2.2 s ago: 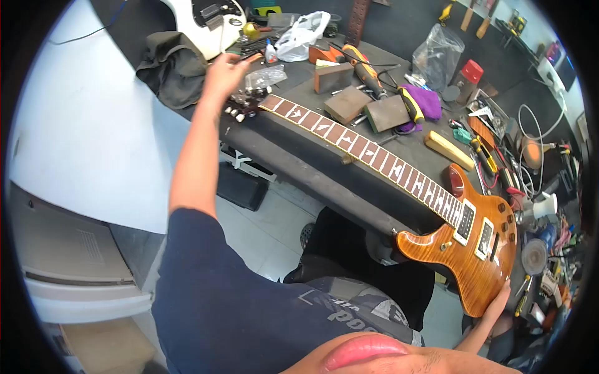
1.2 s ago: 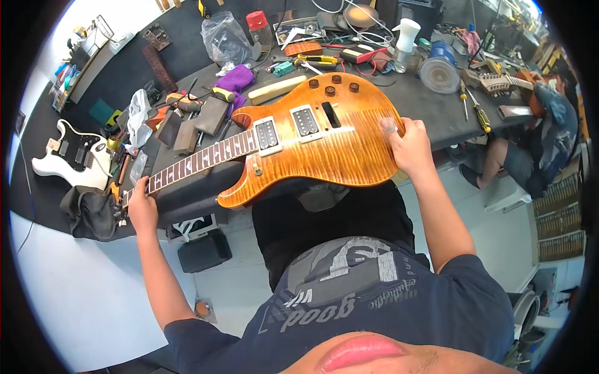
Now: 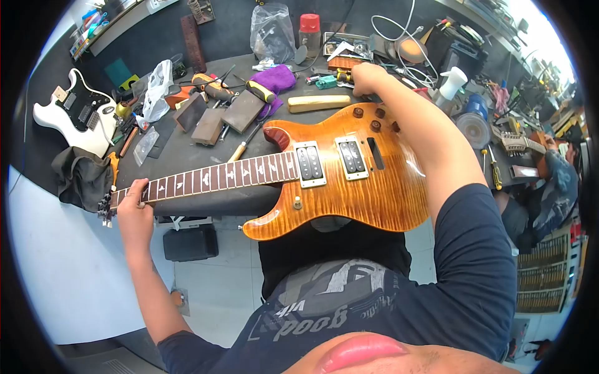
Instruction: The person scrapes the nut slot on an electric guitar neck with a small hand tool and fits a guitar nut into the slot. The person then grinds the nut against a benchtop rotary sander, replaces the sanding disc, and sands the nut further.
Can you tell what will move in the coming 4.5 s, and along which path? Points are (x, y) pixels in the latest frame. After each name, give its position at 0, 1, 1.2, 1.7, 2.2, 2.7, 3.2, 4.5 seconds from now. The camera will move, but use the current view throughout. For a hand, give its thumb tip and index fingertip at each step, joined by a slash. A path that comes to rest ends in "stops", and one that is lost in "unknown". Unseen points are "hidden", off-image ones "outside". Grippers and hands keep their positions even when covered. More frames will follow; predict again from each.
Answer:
blue benchtop rotary sander: (474, 122) (474, 122) (474, 122) (474, 122) (474, 122) (474, 122) (474, 122) (468, 138)
white guitar nut: hidden hidden hidden hidden hidden hidden (211, 172) (400, 180)
long pale wooden block: (318, 102) (309, 82) (303, 83) hidden hidden hidden (314, 84) (314, 84)
dark grey sanding block: (243, 111) (243, 111) (243, 111) (234, 113) (219, 92) (225, 92) (246, 85) (246, 85)
brown sanding block: (209, 126) (209, 126) (209, 126) (209, 126) (200, 121) (195, 114) stops
small wooden-handled tool: (241, 150) (241, 150) (241, 150) (241, 150) (223, 126) (216, 118) stops
left hand: (140, 207)/(143, 180) (150, 193)/(153, 168) (151, 192)/(153, 168) (151, 191)/(155, 169) (152, 190)/(154, 168) (155, 188)/(154, 161) (215, 176)/(216, 154) (404, 190)/(404, 176)
right hand: (361, 93)/(362, 85) (324, 93)/(332, 79) (310, 92)/(311, 72) (256, 129)/(238, 128) (245, 111)/(242, 107) (250, 106)/(254, 97) (485, 147)/(496, 144) (457, 159)/(466, 156)

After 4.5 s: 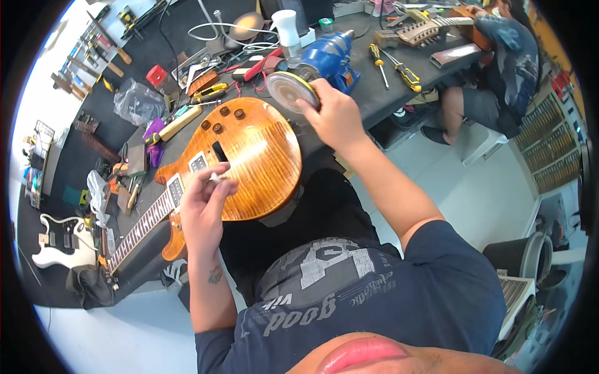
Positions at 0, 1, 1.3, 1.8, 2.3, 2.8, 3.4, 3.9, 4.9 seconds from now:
white guitar nut: (215, 177) (143, 253) (140, 249) (160, 221) (264, 117) (276, 102) (284, 102) (287, 92) (294, 86)
left hand: (224, 183)/(222, 170) (147, 245)/(150, 246) (139, 244)/(148, 242) (157, 223)/(165, 215) (255, 107)/(259, 99) (277, 100)/(272, 97) (284, 105)/(278, 97) (293, 98)/(275, 87) (304, 95)/(289, 84)
right hand: (298, 103)/(310, 91) (274, 183)/(282, 136) (270, 180)/(270, 127) (333, 89)/(358, 61) (329, 84)/(353, 64) (334, 85)/(353, 77) stops

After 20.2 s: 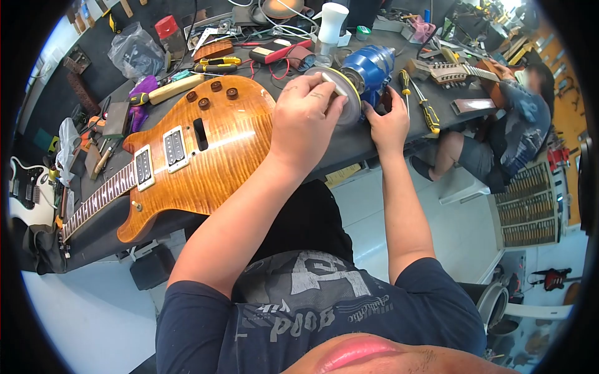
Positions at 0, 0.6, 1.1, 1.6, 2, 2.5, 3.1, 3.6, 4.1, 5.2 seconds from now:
white guitar nut: (335, 85) (341, 89) (338, 87) (335, 84) (343, 90) (342, 91) (336, 87) (342, 92) (341, 90) (214, 139)
left hand: (341, 102)/(334, 86) (345, 105)/(338, 88) (344, 102)/(337, 86) (342, 102)/(334, 84) (344, 105)/(336, 87) (344, 103)/(335, 86) (341, 101)/(331, 82) (345, 105)/(335, 85) (341, 101)/(332, 82) (161, 146)/(228, 108)

